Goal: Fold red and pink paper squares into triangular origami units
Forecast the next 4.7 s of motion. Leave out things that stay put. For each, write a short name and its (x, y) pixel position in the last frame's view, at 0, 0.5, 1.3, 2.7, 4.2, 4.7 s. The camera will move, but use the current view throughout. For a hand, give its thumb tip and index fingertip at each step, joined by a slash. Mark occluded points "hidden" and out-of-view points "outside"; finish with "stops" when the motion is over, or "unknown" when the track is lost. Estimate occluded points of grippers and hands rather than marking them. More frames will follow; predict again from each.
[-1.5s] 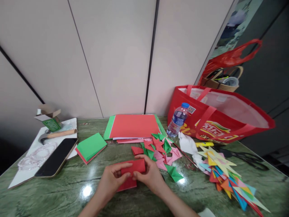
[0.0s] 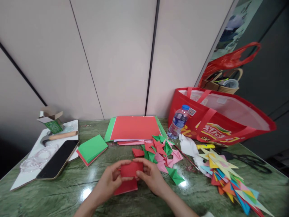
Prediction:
left hand: (129, 176)/(134, 162) (127, 163)/(132, 162) (130, 184)/(132, 166) (132, 174)/(131, 170) (133, 171)/(131, 172) (133, 175)/(133, 171)
right hand: (135, 173)/(133, 162) (137, 170)/(135, 160) (132, 185)/(131, 176) (132, 181)/(134, 172) (136, 174)/(138, 172) (136, 175)/(138, 172)

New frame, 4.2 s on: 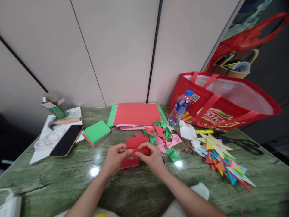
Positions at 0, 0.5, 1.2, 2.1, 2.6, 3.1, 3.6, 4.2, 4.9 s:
red origami paper: (137, 146) (136, 147) (135, 148) (134, 147) (133, 145) (131, 143) (131, 144) (133, 162) (130, 160)
left hand: (135, 150)/(132, 151) (134, 153)/(134, 150) (135, 158)/(136, 150) (139, 154)/(136, 160) (137, 153)/(138, 155) (131, 150)/(133, 147) (132, 150)/(134, 149) (134, 159)/(129, 162) (131, 150)/(131, 151)
right hand: (137, 152)/(139, 151) (137, 153)/(139, 151) (136, 156)/(138, 152) (137, 155)/(139, 152) (138, 156)/(140, 148) (139, 155)/(139, 144) (140, 155)/(138, 142) (137, 153)/(135, 148) (137, 155)/(133, 150)

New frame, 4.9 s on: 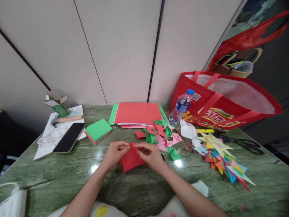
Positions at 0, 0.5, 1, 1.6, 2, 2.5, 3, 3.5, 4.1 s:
left hand: (132, 147)/(132, 148) (131, 148)/(132, 147) (133, 149)/(134, 149) (135, 152)/(134, 154) (136, 154)/(136, 155) (137, 155)/(136, 156) (137, 155)/(135, 155) (135, 158)/(134, 154) (138, 157)/(134, 155)
right hand: (137, 152)/(134, 147) (135, 152)/(132, 146) (135, 153)/(135, 149) (137, 154)/(138, 149) (136, 158)/(138, 153) (136, 158)/(139, 153) (136, 158)/(138, 152) (136, 154)/(136, 152) (136, 149)/(136, 151)

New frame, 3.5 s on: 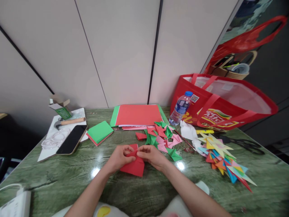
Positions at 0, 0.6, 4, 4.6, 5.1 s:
red origami paper: (135, 161) (137, 161) (145, 147) (139, 149) (139, 149)
right hand: (137, 155)/(137, 153) (137, 150)/(138, 152) (139, 150)/(140, 146) (142, 147)/(142, 144) (142, 147)/(143, 143)

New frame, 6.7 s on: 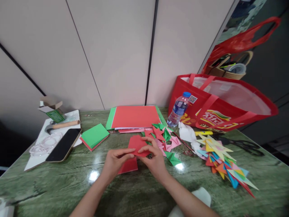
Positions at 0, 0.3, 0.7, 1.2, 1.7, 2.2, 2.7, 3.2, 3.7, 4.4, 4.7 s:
red origami paper: (138, 146) (136, 145) (139, 144) (139, 145) (139, 145) (138, 146) (139, 148) (139, 148) (133, 146) (138, 158) (136, 158)
left hand: (134, 155)/(135, 151) (133, 155)/(135, 152) (134, 154)/(136, 147) (136, 153)/(138, 148) (137, 156)/(134, 143) (137, 157)/(137, 154) (138, 156)/(137, 155) (138, 156)/(135, 155) (131, 153)/(129, 152) (137, 160)/(131, 157) (132, 151)/(131, 152)
right hand: (138, 155)/(139, 153) (137, 154)/(138, 154) (138, 151)/(139, 153) (139, 150)/(142, 152) (139, 150)/(145, 151) (138, 153)/(145, 151) (139, 153)/(143, 149) (137, 156)/(140, 147) (141, 153)/(139, 145) (139, 153)/(138, 147) (139, 151)/(137, 149)

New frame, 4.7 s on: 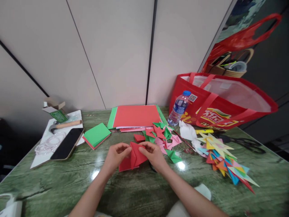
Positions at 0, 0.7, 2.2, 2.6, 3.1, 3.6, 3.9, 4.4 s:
red origami paper: (137, 155) (136, 156) (133, 163) (135, 164) (137, 164) (134, 161) stops
left hand: (133, 149)/(132, 150) (135, 150)/(135, 149) (138, 154)/(138, 159) (140, 159)/(141, 165) (141, 158)/(135, 164) (137, 154)/(133, 157) (137, 154)/(133, 158) (137, 155)/(135, 159)
right hand: (139, 149)/(138, 146) (140, 150)/(138, 150) (134, 159)/(135, 153) (137, 153)/(137, 155) (138, 150)/(137, 151) (137, 156)/(136, 152) (137, 155)/(137, 151) (136, 160)/(135, 155)

